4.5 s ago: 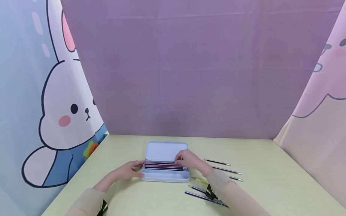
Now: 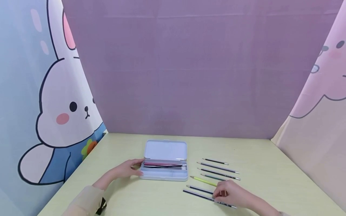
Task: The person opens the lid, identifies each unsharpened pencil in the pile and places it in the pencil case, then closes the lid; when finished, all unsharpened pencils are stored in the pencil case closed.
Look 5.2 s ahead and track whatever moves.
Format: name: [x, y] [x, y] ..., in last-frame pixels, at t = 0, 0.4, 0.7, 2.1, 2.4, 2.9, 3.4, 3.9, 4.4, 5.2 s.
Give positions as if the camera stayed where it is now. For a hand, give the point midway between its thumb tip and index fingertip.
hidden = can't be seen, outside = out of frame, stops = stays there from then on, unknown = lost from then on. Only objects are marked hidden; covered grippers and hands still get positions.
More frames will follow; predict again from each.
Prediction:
dark blue striped unsharpened pencil: [207, 198] [207, 198] [207, 198] [205, 176] [202, 171] [195, 165] [186, 158] [176, 158] [170, 160] [166, 163]
right hand: [213, 201] [214, 202] [214, 203] [214, 179] [209, 174] [202, 167] [192, 160] [182, 159] [175, 160] [171, 164]

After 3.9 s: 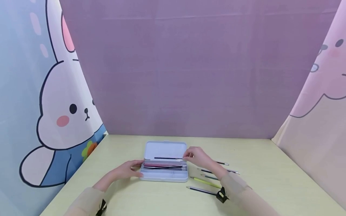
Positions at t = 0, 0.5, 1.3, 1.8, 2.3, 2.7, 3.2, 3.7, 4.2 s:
dark blue striped unsharpened pencil: [176, 158] [170, 161] [166, 164] stops
right hand: [182, 160] [175, 161] [171, 165] [169, 165] [171, 159] [175, 150] [181, 146] [183, 148] [181, 157]

